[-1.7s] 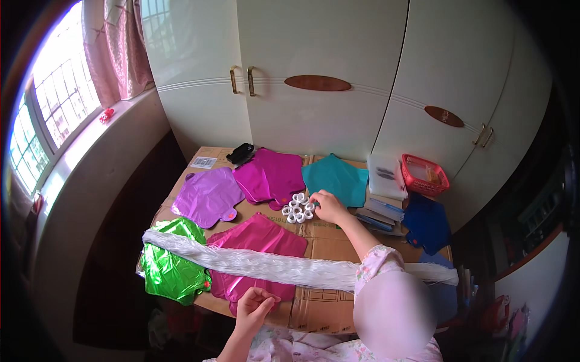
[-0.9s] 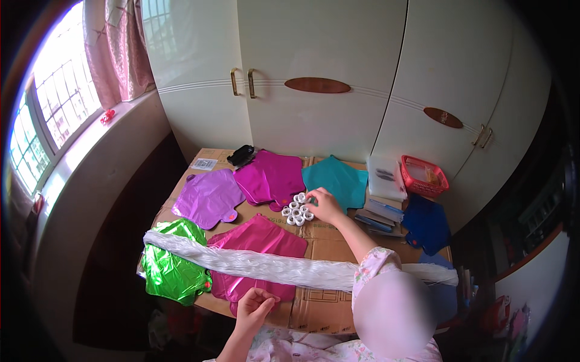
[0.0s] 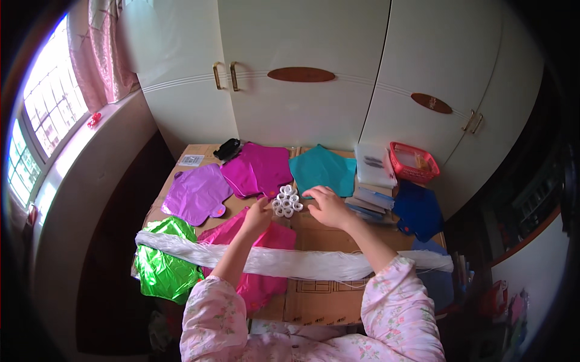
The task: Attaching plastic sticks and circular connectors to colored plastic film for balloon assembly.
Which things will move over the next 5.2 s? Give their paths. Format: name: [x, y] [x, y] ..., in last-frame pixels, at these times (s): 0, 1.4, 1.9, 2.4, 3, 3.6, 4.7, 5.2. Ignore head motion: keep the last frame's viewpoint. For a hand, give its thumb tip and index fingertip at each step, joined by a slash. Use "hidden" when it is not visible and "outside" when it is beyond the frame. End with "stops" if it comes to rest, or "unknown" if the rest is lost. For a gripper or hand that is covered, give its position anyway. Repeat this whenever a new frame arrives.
white string coil: hidden [308, 277] [299, 279] [301, 279] [367, 268] [349, 287] [240, 307] [279, 308]
left hand: [269, 209]/[269, 200] [281, 290]/[285, 281] [290, 289]/[291, 281] [286, 275]/[286, 270] [266, 266]/[259, 247] [295, 303]/[289, 272] [208, 328]/[203, 326] [238, 311]/[247, 312]
right hand: [310, 205]/[306, 196] [304, 282]/[306, 283] [305, 285]/[309, 284] [307, 284]/[307, 283] [446, 262]/[439, 268] [396, 290]/[393, 292] [269, 338]/[266, 303] [315, 308]/[309, 315]

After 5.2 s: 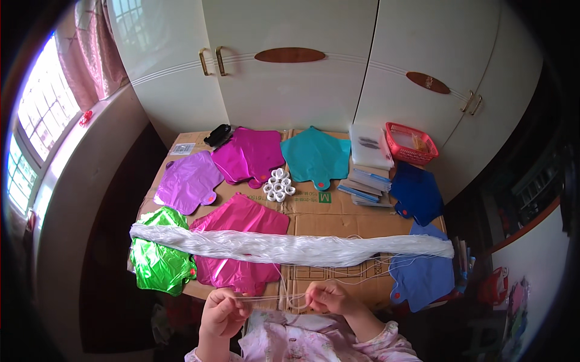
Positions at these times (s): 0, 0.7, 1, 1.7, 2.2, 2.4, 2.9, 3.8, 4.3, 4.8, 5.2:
white string coil: [272, 297] [278, 314] [264, 292] [274, 290] [189, 287] [147, 278] [199, 294] [219, 280] [279, 307] [283, 291] [289, 307]
left hand: [228, 300]/[238, 301] [270, 299]/[270, 285] [258, 301]/[267, 299] [278, 303]/[278, 298] [178, 282]/[186, 296] [140, 282]/[138, 269] [169, 300]/[186, 310] [206, 289]/[219, 285] [284, 307]/[283, 306] [291, 306]/[299, 303] [287, 311]/[294, 301]
right hand: [309, 296]/[304, 303] [295, 335]/[289, 335] [294, 311]/[292, 308] [293, 303]/[294, 302] [312, 286]/[316, 284] [336, 285]/[340, 284] [361, 293]/[364, 291] [321, 294]/[320, 295] [322, 315]/[320, 318] [299, 311]/[300, 308] [305, 316]/[304, 311]

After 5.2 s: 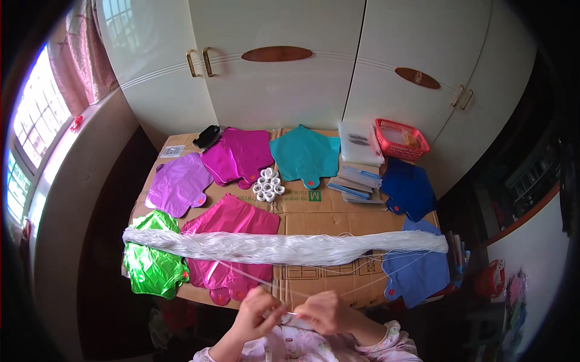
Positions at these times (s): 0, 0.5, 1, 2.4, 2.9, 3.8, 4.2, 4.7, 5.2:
white string coil: [282, 309] [276, 296] [284, 315] [291, 300] [286, 293] [280, 289] [283, 297] [286, 310] [284, 304]
left hand: [279, 312]/[287, 302] [282, 311]/[291, 307] [283, 319]/[294, 318] [292, 308]/[296, 305] [288, 301]/[295, 294] [283, 299]/[289, 289] [280, 302]/[290, 298] [284, 314]/[290, 312] [284, 309]/[274, 296]
right hand: [299, 317]/[297, 312] [293, 316]/[294, 312] [296, 310]/[295, 306] [294, 294]/[292, 292] [291, 296]/[286, 295] [289, 295]/[284, 289] [300, 295]/[291, 287] [295, 310]/[290, 305] [291, 301]/[285, 297]

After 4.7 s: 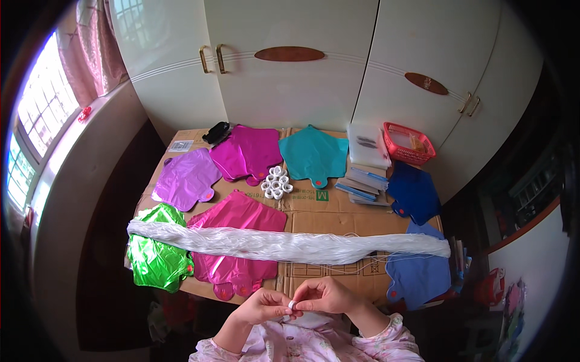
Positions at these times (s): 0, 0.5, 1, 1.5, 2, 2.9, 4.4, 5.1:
white string coil: [291, 306] [289, 300] [301, 195] [293, 184] stops
white string coil: hidden hidden hidden hidden hidden [282, 262] [361, 288] [263, 310]
left hand: [287, 310]/[294, 309] [288, 305]/[278, 292] [267, 281]/[259, 279] [270, 292]/[262, 289] [271, 292]/[265, 288] [275, 275]/[275, 269] [286, 286]/[287, 274] outside
right hand: [299, 306]/[294, 301] [295, 297]/[290, 294] [304, 189]/[301, 191] [295, 179]/[296, 179] [299, 176]/[300, 176] [287, 265]/[289, 267] [474, 282]/[472, 281] [266, 314]/[267, 313]

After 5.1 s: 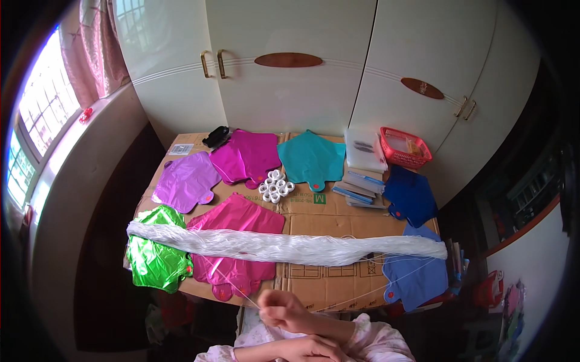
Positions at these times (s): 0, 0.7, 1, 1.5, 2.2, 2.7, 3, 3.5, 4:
white string coil: [261, 310] [285, 279] [278, 283] [271, 308] [283, 317] [274, 306] [268, 287] [270, 310] [252, 295]
left hand: outside [283, 291]/[283, 285] [261, 297]/[267, 297] [247, 296]/[256, 290] [277, 322]/[283, 324] [274, 310]/[277, 311] [270, 293]/[267, 287] [265, 307]/[266, 304] [247, 297]/[256, 298]
right hand: [264, 313]/[265, 312] [289, 268]/[285, 268] [322, 256]/[323, 253] [291, 301]/[282, 306] [293, 305]/[290, 302] [286, 311]/[286, 308] [282, 303]/[285, 300] [293, 306]/[292, 303] [283, 308]/[284, 305]

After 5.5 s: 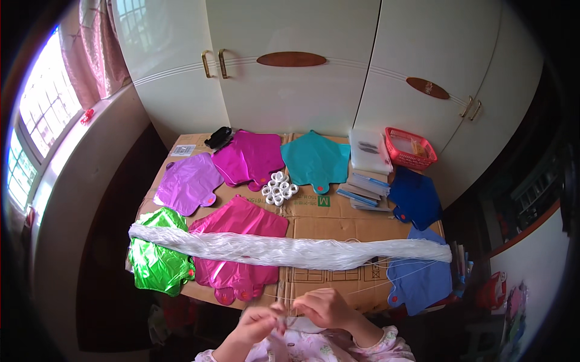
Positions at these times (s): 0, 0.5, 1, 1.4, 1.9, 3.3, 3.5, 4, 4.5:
white string coil: [279, 322] [283, 296] [282, 309] [288, 299] [284, 298] [291, 284] [294, 289] [289, 290] [284, 279]
left hand: [277, 320]/[286, 319] [279, 304]/[285, 303] [281, 315]/[286, 310] [283, 303]/[290, 300] [283, 310]/[290, 305] [291, 295]/[296, 284] [295, 299]/[293, 291] [285, 298]/[292, 293] [282, 285]/[288, 275]
right hand: [300, 310]/[299, 307] [293, 319]/[294, 316] [291, 309]/[292, 306] [295, 319]/[296, 318] [292, 317]/[292, 315] [295, 294]/[301, 292] [295, 293]/[303, 289] [299, 285]/[297, 283] [300, 289]/[298, 277]

